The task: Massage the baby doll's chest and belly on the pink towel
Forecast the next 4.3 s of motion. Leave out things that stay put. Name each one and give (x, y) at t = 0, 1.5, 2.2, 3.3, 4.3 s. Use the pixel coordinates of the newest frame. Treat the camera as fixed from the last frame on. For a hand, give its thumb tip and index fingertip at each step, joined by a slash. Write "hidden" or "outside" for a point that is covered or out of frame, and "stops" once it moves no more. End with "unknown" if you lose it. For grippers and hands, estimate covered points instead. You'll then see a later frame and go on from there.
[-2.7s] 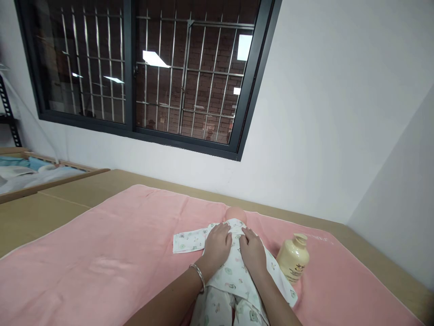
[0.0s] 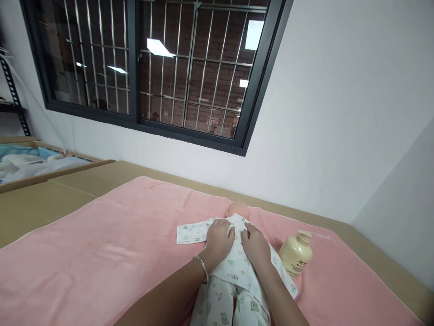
right hand: (247, 230)/(244, 223) (247, 229)/(243, 220) (246, 230)/(241, 219) (244, 230)/(244, 220) (245, 230)/(246, 231)

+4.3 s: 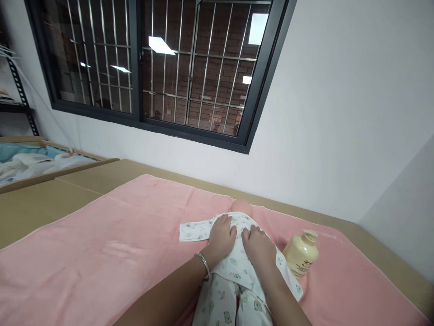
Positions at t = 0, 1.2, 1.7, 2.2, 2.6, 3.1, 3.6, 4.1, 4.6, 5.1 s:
left hand: (233, 225)/(234, 217) (236, 226)/(234, 227) (236, 226)/(235, 216) (234, 225)/(233, 214) (232, 223)/(231, 213) (232, 223)/(232, 215) (274, 224)/(281, 227) (279, 218)/(300, 234) (249, 217)/(277, 234) (234, 197)/(254, 199)
right hand: (248, 229)/(249, 230) (248, 229)/(245, 230) (247, 229)/(246, 219) (248, 228)/(252, 212) (241, 229)/(242, 216) (241, 230)/(242, 217) (301, 229)/(297, 215) (295, 231)/(294, 226) (250, 225)/(249, 205) (239, 236)/(242, 209)

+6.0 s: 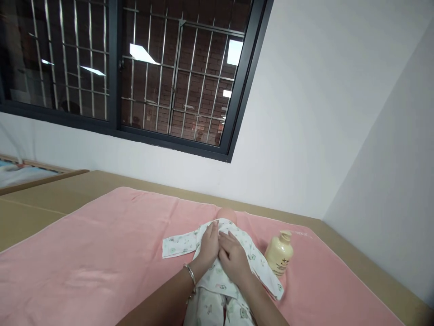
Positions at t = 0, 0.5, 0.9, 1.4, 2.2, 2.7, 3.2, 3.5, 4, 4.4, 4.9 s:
left hand: (217, 221)/(221, 220) (221, 230)/(220, 224) (220, 230)/(220, 222) (220, 230)/(221, 223) (220, 233)/(218, 224) (218, 234)/(221, 233) (220, 233)/(222, 230) (221, 233)/(219, 225) (221, 233)/(220, 227) (220, 232)/(220, 229) (221, 233)/(223, 232)
right hand: (223, 243)/(215, 232) (225, 244)/(215, 233) (222, 247)/(212, 237) (227, 248)/(216, 234) (231, 234)/(233, 233) (230, 236)/(228, 231) (228, 235)/(227, 232) (229, 235)/(231, 226) (230, 235)/(231, 232) (230, 235)/(231, 232) (231, 236)/(230, 235)

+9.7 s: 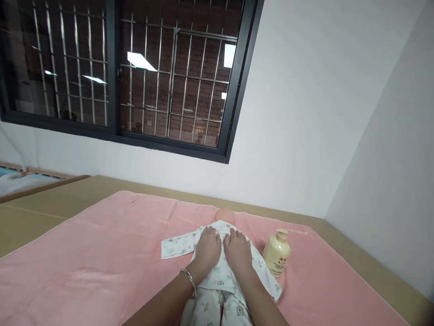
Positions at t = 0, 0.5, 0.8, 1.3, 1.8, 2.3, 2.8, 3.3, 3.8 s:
right hand: (229, 234)/(231, 230) (229, 235)/(227, 231) (229, 236)/(229, 229) (228, 236)/(227, 231) (228, 237)/(228, 236) (227, 236)/(226, 235) (226, 234)/(229, 225) (223, 234)/(225, 222) (219, 238)/(221, 226)

